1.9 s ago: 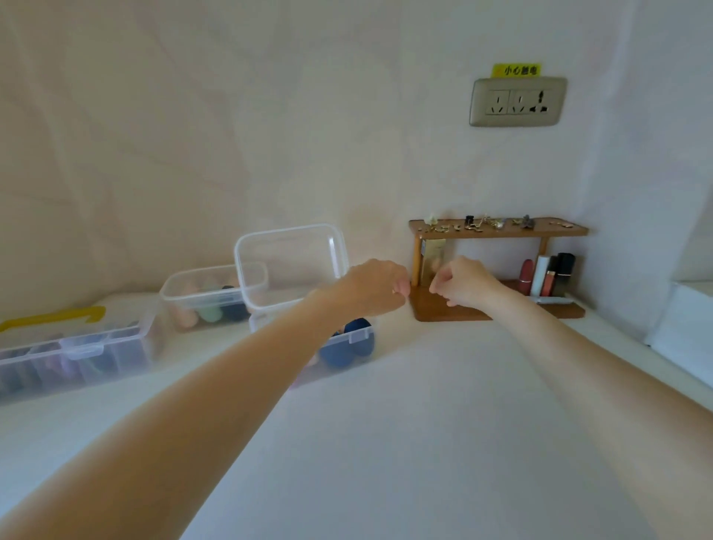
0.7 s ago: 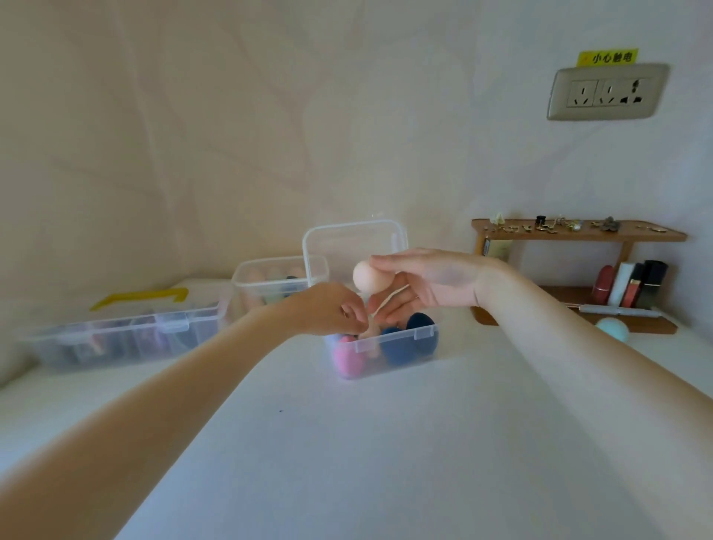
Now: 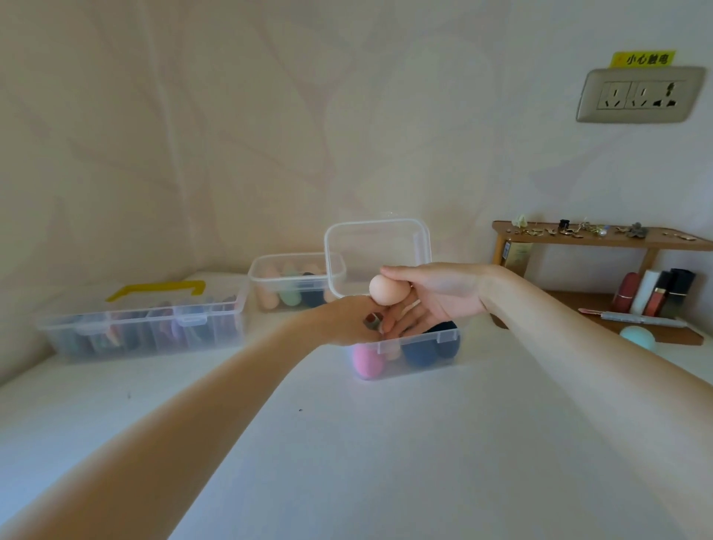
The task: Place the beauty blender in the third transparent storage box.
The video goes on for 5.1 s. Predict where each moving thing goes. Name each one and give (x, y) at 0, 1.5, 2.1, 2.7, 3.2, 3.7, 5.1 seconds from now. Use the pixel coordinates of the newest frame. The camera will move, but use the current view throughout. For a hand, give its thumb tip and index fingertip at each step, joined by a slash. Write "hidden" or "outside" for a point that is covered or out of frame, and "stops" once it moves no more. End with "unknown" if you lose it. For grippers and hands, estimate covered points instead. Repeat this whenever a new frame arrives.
peach beauty blender: (389, 289) (395, 358) stops
mint green beauty blender: (637, 337) (637, 337) (637, 337) (534, 316) (432, 295) (421, 322) (420, 357)
left hand: (384, 334)/(381, 334) (369, 330)/(386, 331) (477, 294)/(497, 293) (526, 308)/(546, 311) (410, 322)/(415, 323) (417, 333)/(408, 348) (376, 303)/(395, 307)
right hand: (377, 274)/(377, 317) (378, 340)/(390, 336) (503, 287)/(500, 300) (589, 325)/(600, 313) (417, 280)/(415, 294) (408, 319)/(401, 325) (430, 296)/(424, 293)

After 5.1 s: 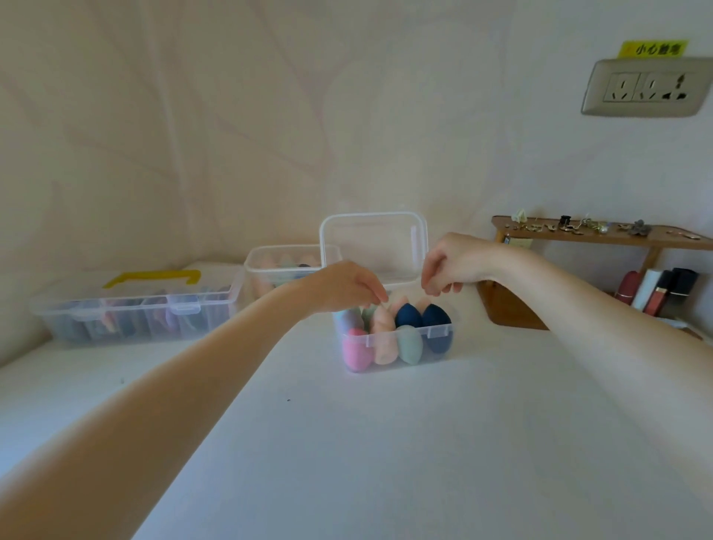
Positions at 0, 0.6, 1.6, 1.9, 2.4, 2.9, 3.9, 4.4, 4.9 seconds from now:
clear lidded box with pink and assorted sponges: (394, 336) (394, 336) (394, 336) (394, 336) (394, 336) (388, 334) (388, 349) (372, 265) (289, 235)
left hand: (367, 296)/(387, 300) (364, 323)/(388, 299) (426, 332)/(425, 312) (413, 344)/(423, 335) (349, 274)/(360, 268) (334, 262)/(322, 215) (366, 330)/(353, 300) (336, 273)/(336, 244) (262, 240)/(257, 217)
right hand: (423, 291)/(417, 287) (432, 324)/(411, 301) (441, 332)/(421, 307) (431, 320)/(435, 314) (415, 287)/(425, 280) (421, 219)/(432, 221) (403, 340)/(390, 318) (413, 305)/(402, 269) (313, 270)/(306, 234)

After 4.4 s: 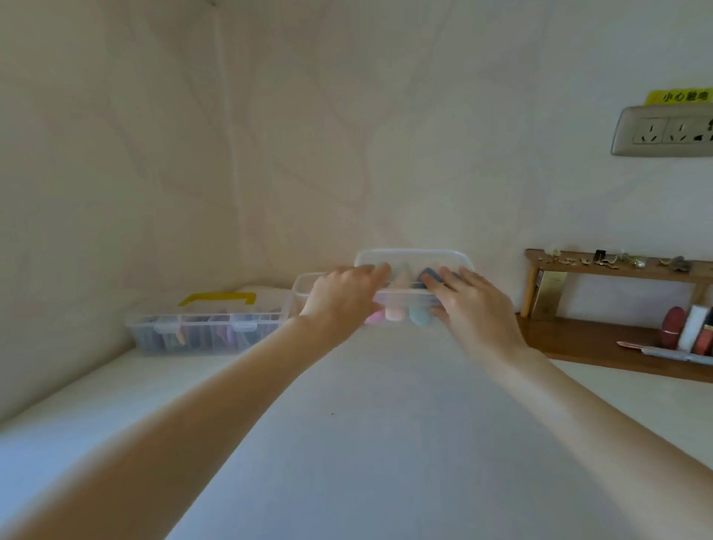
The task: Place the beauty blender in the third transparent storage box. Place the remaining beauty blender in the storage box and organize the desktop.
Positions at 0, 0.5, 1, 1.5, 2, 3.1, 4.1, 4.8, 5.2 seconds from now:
clear lidded box with pink and assorted sponges: (410, 292) (334, 264) (330, 265) (261, 252) stops
clear lidded box with peach, green and navy sponges: (308, 289) (308, 289) (322, 293) (265, 282) (255, 283) stops
long clear box with yellow handle: (212, 324) (212, 324) (212, 324) (212, 324) (221, 318) (312, 317) (306, 324) (318, 343) (326, 340)
round blue-gray powder puff: hidden hidden (416, 316) (416, 316) (416, 316) (405, 316) (334, 300) (356, 292) (398, 275)
left hand: (377, 297)/(378, 272) (310, 267)/(306, 247) (304, 292)/(298, 292) (259, 281)/(258, 286) (248, 287)/(250, 292) (313, 357)/(320, 338) (267, 315)/(269, 307) (276, 319)/(265, 294) (289, 278)/(303, 275)
right hand: (447, 330)/(437, 296) (353, 295)/(348, 262) (344, 280)/(365, 270) (290, 286)/(282, 277) (244, 288)/(253, 283) (402, 318)/(405, 312) (371, 341)/(356, 334) (357, 318)/(351, 300) (391, 268)/(388, 274)

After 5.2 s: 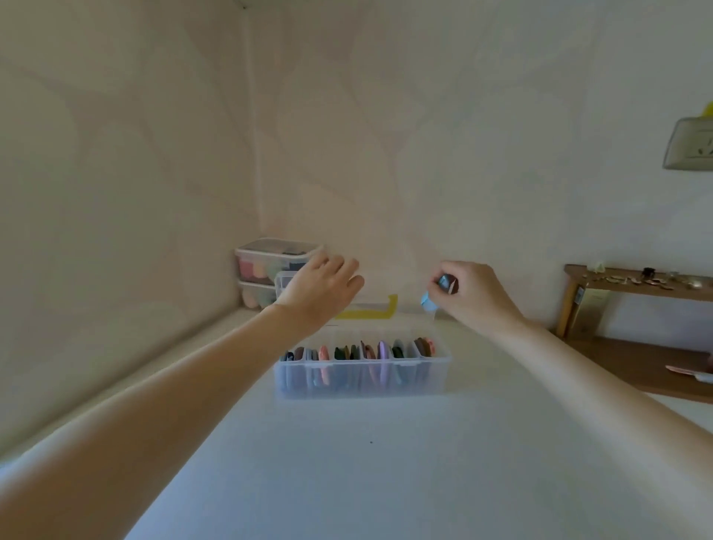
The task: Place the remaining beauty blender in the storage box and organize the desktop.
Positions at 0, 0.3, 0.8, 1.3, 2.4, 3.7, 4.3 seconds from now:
round blue-gray powder puff: (438, 292) (446, 326) (445, 325) (435, 340) hidden hidden hidden
left hand: (322, 293)/(337, 291) (417, 327)/(440, 324) (406, 338)/(444, 329) (400, 334)/(426, 340) (401, 335)/(421, 327) (367, 342)/(393, 337) (301, 354)/(305, 341)
right hand: (434, 286)/(431, 292) (444, 330)/(439, 323) (431, 318)/(435, 303) (427, 334)/(443, 331) (418, 344)/(419, 334) (466, 324)/(475, 332) (431, 363)/(417, 353)

